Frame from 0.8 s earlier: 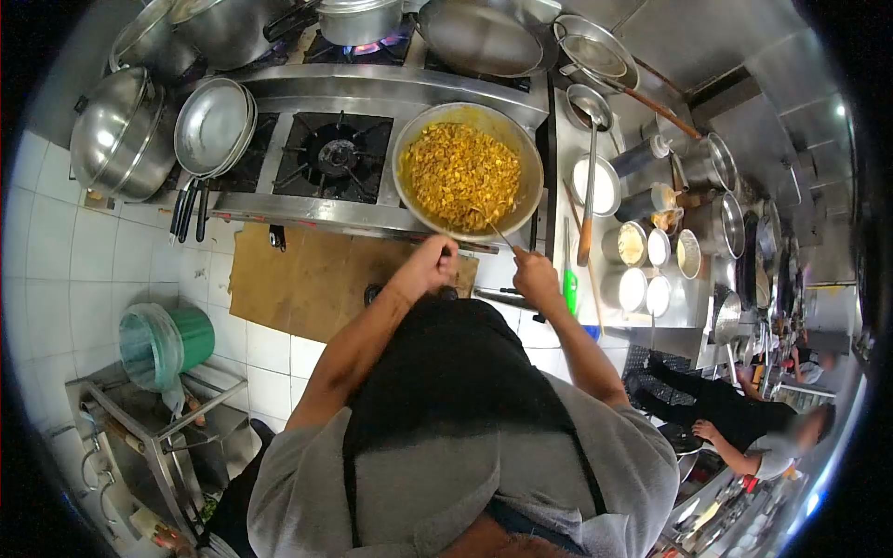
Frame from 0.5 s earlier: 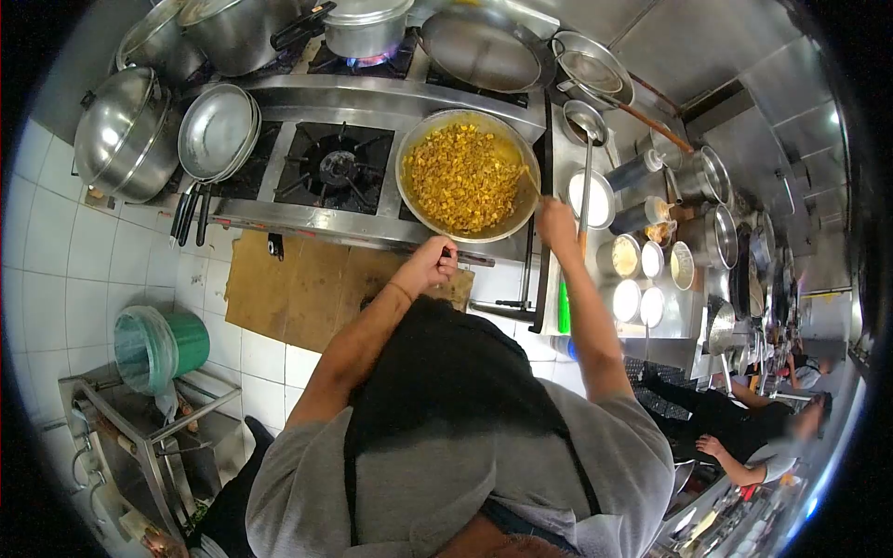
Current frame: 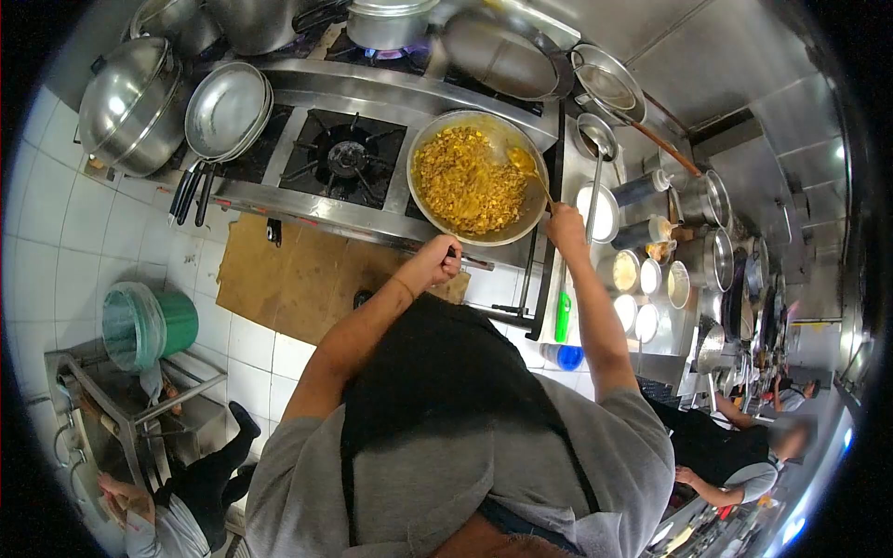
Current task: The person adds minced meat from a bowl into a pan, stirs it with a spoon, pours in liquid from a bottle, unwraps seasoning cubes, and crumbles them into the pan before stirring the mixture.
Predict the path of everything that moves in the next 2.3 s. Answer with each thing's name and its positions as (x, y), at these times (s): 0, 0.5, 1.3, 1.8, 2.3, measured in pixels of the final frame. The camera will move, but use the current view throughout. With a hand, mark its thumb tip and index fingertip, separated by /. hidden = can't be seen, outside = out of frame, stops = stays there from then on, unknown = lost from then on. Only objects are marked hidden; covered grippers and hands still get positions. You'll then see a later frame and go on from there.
metal spoon: (534, 176) (508, 207) (496, 224) (489, 226) (449, 175)
right hand: (555, 217)/(556, 215) (513, 218)/(511, 227) (517, 236)/(520, 230) (511, 232)/(512, 228) (480, 218)/(481, 217)

